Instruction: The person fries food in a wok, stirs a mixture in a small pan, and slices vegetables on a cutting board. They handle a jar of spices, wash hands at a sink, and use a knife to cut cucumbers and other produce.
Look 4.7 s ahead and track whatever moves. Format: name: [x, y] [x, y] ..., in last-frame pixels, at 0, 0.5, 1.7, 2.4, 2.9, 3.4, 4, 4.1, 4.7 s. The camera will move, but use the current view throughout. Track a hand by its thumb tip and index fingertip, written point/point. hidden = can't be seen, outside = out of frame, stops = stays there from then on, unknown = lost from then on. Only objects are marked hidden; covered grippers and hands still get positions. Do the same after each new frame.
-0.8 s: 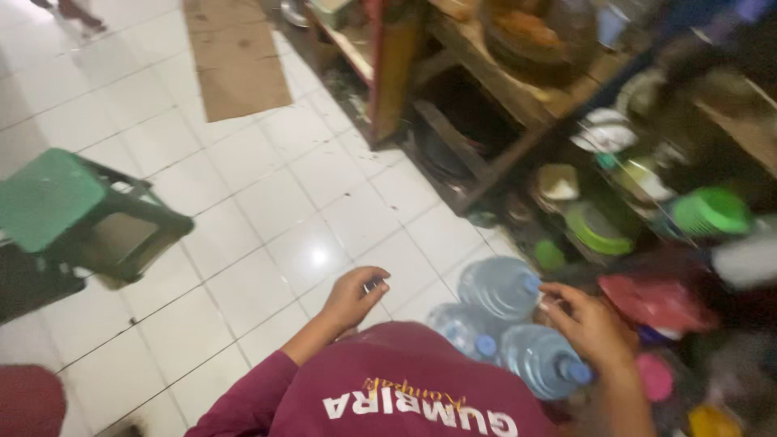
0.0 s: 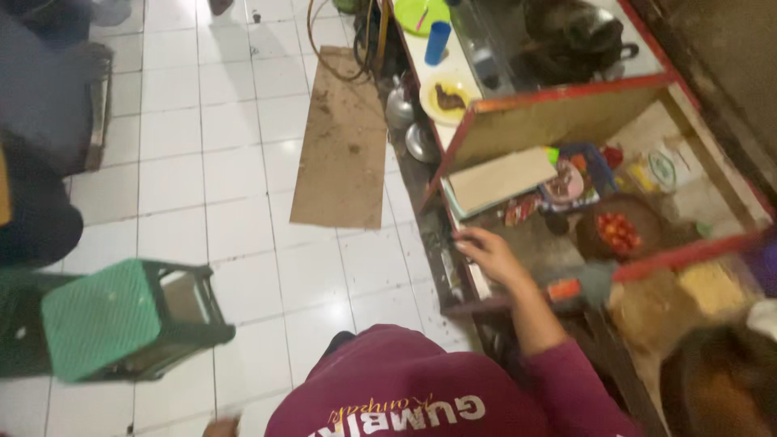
left hand: [256, 389]/[243, 390] [280, 186]/[268, 189] outside [290, 9]/[286, 17] [306, 20]/[300, 27] outside/[306, 2] [309, 3]/[304, 9] stops
right hand: [461, 245]/[456, 236] [421, 89]/[416, 89] outside outside outside outside outside outside outside

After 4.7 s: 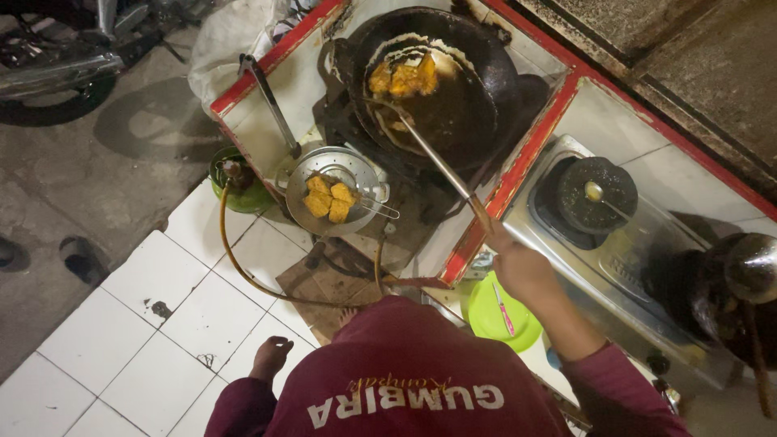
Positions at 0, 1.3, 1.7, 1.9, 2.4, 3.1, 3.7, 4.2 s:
long metal spatula with wooden handle: [452, 178] [457, 145] [459, 143] [457, 150] [426, 150] [462, 161] [479, 172] [474, 141]
batch of golden frying food pieces: [403, 80] [410, 74] [405, 77] [402, 89] [420, 101] [421, 105] stops
left hand: [297, 336]/[289, 335] [299, 331]/[291, 332] [300, 326]/[292, 325] [302, 322]/[292, 321] [296, 322]/[288, 320] [289, 326]/[280, 324] [287, 322]/[281, 320] [293, 312]/[287, 308]
right hand: [497, 258]/[497, 216] [470, 206]/[466, 191] [478, 222]/[487, 191] [480, 234]/[490, 202] [453, 232]/[460, 194] [481, 238]/[493, 203] [511, 274]/[519, 229] [474, 211]/[478, 191]

